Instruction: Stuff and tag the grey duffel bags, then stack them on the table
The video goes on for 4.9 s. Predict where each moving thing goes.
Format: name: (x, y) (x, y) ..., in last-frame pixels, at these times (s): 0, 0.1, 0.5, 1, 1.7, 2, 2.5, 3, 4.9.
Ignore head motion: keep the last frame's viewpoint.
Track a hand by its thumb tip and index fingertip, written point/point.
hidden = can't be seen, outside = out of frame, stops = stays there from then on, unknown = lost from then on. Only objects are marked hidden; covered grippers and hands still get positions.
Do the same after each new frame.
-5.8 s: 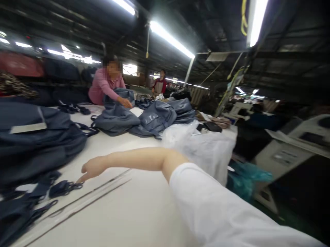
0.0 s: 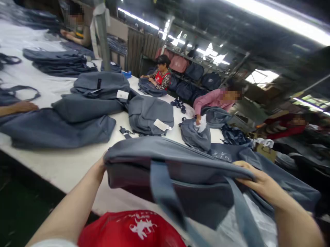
grey duffel bag: (178, 180) (166, 174) (157, 169) (155, 170) (153, 176) (163, 182) (162, 184) (159, 189) (149, 174)
small crumpled white cloth: hidden hidden (103, 166) (92, 179) (128, 176) (139, 167) (181, 197) (151, 204) (103, 160)
right hand: (236, 181)/(232, 176) (209, 176)/(206, 171) (187, 163)/(187, 155) (184, 163)/(185, 158) (190, 189)/(184, 174) (188, 201)/(187, 185) (182, 213)/(183, 201) (180, 220)/(179, 212) (184, 197)/(181, 190)

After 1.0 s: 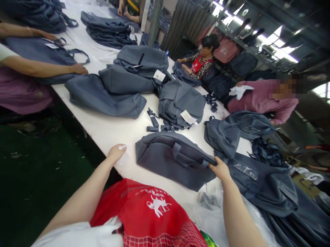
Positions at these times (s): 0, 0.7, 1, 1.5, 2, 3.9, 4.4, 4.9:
grey duffel bag: (175, 159) (179, 166) (190, 175) (188, 176) (183, 179) (174, 162) (176, 169) (180, 175)
small crumpled white cloth: (122, 148) (159, 158) (172, 154) (205, 196) (176, 190) (135, 135) (133, 144) (141, 150)
left hand: (126, 149)/(125, 148) (165, 160)/(164, 149) (197, 164)/(192, 162) (207, 200)/(203, 193) (199, 210)/(202, 206) (138, 136)/(137, 134) (136, 143)/(137, 141) (149, 155)/(149, 145)
right hand: (209, 164)/(211, 159) (213, 191)/(210, 175) (211, 202)/(213, 187) (202, 209)/(205, 199) (198, 214)/(198, 207) (208, 197)/(207, 189) (171, 171)/(173, 160) (156, 188)/(160, 179)

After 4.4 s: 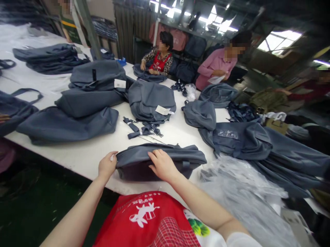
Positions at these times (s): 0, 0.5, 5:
folded grey shoulder strap: (133, 126) (133, 126) (119, 133)
left hand: (114, 155)/(117, 152) (127, 161)/(126, 152) unknown
right hand: (150, 166)/(148, 156) (139, 187)/(143, 177) (110, 134)/(110, 136)

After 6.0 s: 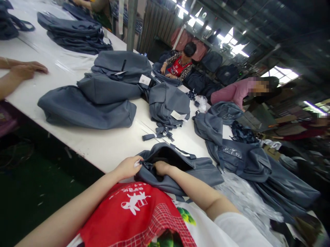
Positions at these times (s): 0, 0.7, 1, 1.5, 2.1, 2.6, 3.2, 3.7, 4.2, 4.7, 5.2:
folded grey shoulder strap: hidden hidden (164, 162) (162, 161) (153, 165) hidden hidden hidden hidden hidden hidden
small crumpled white cloth: (138, 163) (143, 160) (151, 163) (150, 157) (140, 163) (141, 162) (141, 159) (137, 166) (136, 165) (135, 165) (133, 164)
left hand: (141, 165)/(143, 162) (145, 161)/(149, 159) (153, 168)/(159, 155) (157, 159)/(158, 155) (145, 164)/(147, 164) (146, 163)/(144, 168) (144, 160)/(142, 161) (145, 157)/(140, 164) (132, 156)/(132, 159) (136, 164)/(138, 164) (136, 163)/(137, 162)
right hand: (156, 175)/(151, 172) (170, 164)/(162, 165) (173, 164)/(167, 164) (167, 167)/(161, 166) (159, 170)/(157, 168) (154, 165)/(149, 159) (149, 168)/(147, 167) (149, 163)/(145, 161) (141, 162)/(145, 165) (140, 164)/(142, 168) (159, 157)/(158, 160)

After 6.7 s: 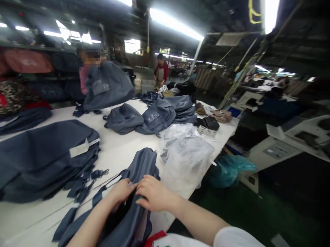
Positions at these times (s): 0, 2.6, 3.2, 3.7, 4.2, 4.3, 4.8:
grey duffel bag: (126, 202) (107, 201) stops
bunch of paper hang tags: hidden (175, 156) hidden hidden hidden (184, 179) (118, 234)
small crumpled white cloth: hidden hidden hidden (160, 201) (154, 204) (152, 205) outside

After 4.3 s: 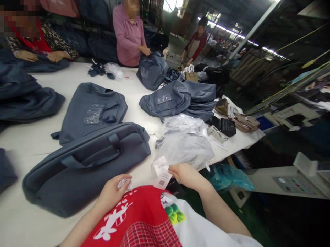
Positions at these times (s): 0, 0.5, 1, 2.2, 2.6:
bunch of paper hang tags: (163, 174) (75, 198) outside (33, 198) (26, 207)
small crumpled white cloth: (123, 183) (36, 205) outside outside (19, 212)
left hand: (129, 179)/(131, 178) (79, 191)/(84, 193) outside/(11, 215) outside/(21, 195) (26, 209)/(42, 201)
right hand: (170, 170)/(171, 175) (86, 179)/(90, 186) (12, 239)/(18, 211) (56, 176)/(57, 165) (30, 198)/(25, 191)

